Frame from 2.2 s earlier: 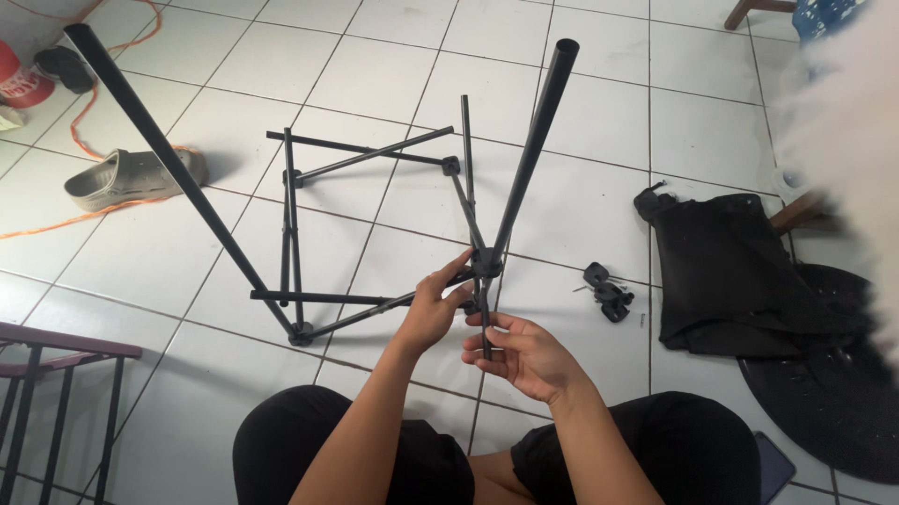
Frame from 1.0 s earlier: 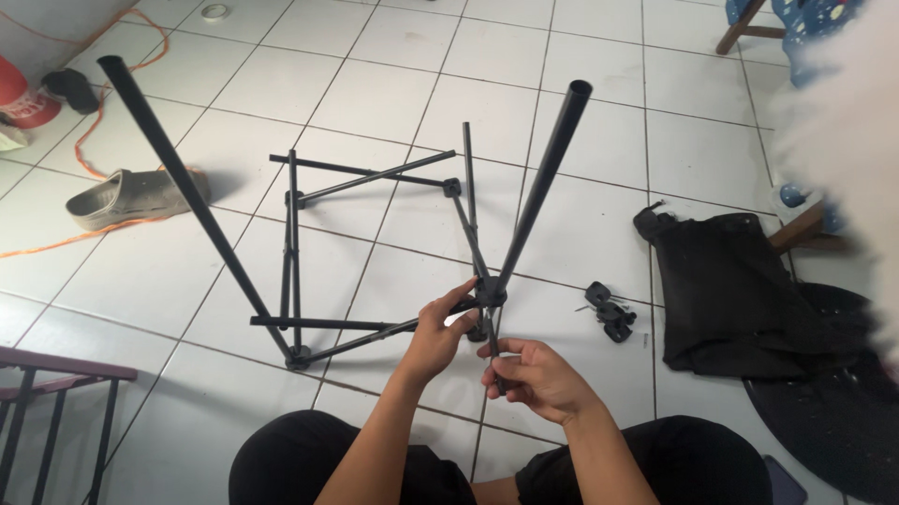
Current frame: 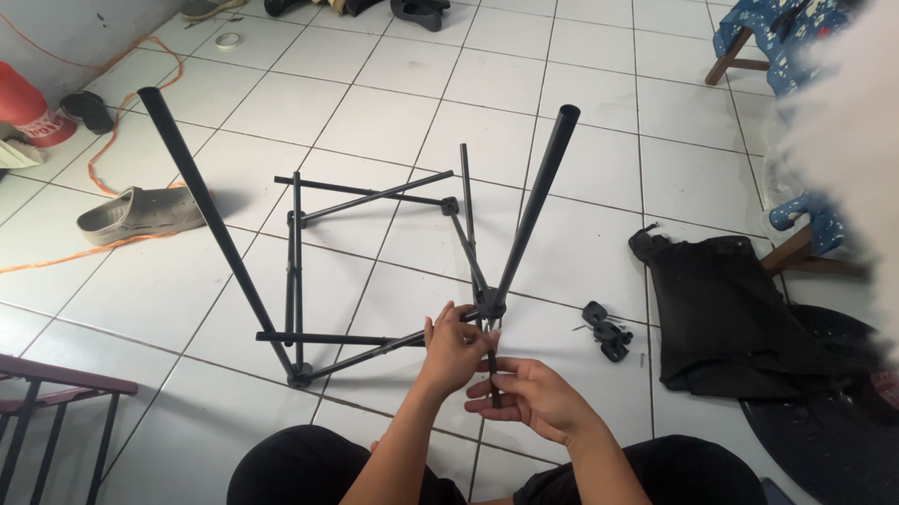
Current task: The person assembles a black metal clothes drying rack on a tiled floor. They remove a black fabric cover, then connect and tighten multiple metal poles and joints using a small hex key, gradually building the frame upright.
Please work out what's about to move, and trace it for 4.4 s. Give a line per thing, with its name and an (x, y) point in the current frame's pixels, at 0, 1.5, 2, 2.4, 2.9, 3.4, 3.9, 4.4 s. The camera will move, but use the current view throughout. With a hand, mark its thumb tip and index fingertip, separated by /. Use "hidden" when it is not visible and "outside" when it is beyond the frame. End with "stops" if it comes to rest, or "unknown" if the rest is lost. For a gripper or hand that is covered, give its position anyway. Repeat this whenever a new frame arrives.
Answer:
small black-handled screwdriver: (494, 382) (500, 365) (504, 374) (496, 362) (497, 350) (494, 348) (493, 352) (498, 358)
left hand: (499, 335)/(486, 354) (490, 323)/(486, 341) (478, 325)/(492, 332) (495, 322)/(488, 336) (488, 322)/(492, 333) (489, 320)/(491, 333) (489, 325)/(490, 337) (485, 329)/(496, 340)
right hand: (497, 373)/(481, 375) (490, 366)/(487, 382) (510, 356)/(478, 363) (477, 361)/(495, 379) (490, 354)/(498, 368) (494, 350)/(487, 371) (494, 352)/(482, 365) (496, 360)/(501, 368)

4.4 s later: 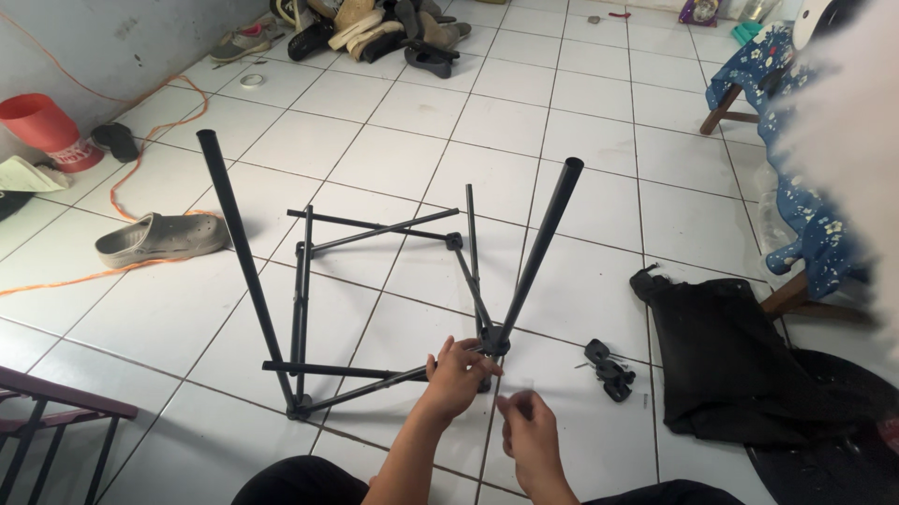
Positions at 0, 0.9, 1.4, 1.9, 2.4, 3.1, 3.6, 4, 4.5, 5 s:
black metal folding frame: (475, 289) (474, 288) (486, 304) (458, 319) (435, 318) (440, 311) (409, 305) (394, 284) (382, 290) (375, 334)
small black-handled screwdriver: (501, 394) (528, 386) (594, 395) (621, 413) (624, 407) (627, 406) (621, 401) (615, 388) (593, 389) (591, 401)
left hand: (488, 365)/(500, 376) (474, 359)/(469, 352) (469, 359)/(461, 378) (447, 365)/(438, 391) (437, 356)/(429, 385) (479, 418)/(452, 387) (404, 343)/(396, 324) (342, 269)/(350, 274) (296, 255)/(324, 255) (198, 298)/(255, 289)
right hand: (499, 396)/(504, 405) (496, 382)/(507, 387) (573, 392)/(569, 396) (596, 412)/(598, 412) (598, 406)/(600, 404) (602, 407)/(604, 408) (600, 406)/(600, 406) (599, 381)/(592, 384) (587, 375)/(568, 371) (597, 374)/(550, 377)

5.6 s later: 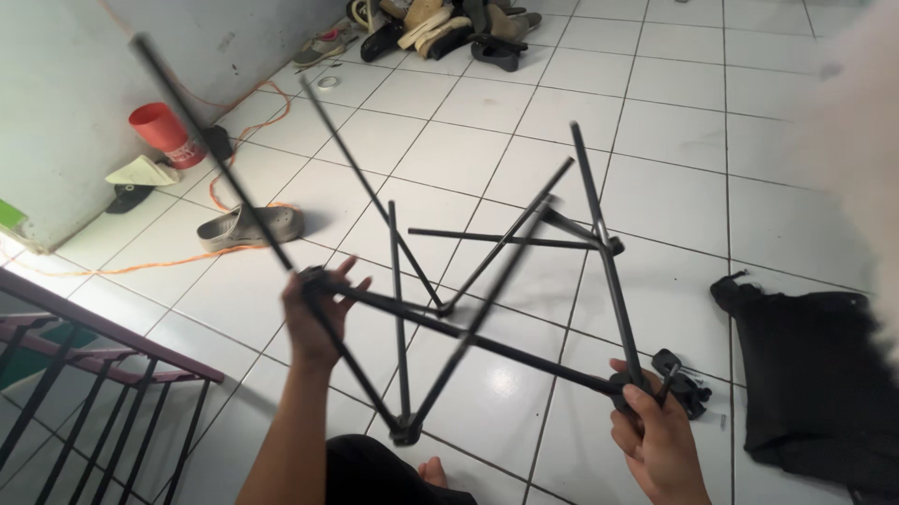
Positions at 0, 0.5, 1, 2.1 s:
black metal folding frame: (428, 321) (480, 296) (492, 308) (492, 312)
small black-handled screwdriver: (663, 393) (656, 375) (689, 394) (595, 409)
left hand: (291, 275)/(332, 279) (411, 262)/(431, 262) (483, 301)/(477, 278) (462, 328)/(450, 301)
right hand: (627, 387)/(611, 369) (644, 366)/(628, 373) (686, 391)/(674, 389) (591, 393)/(576, 375)

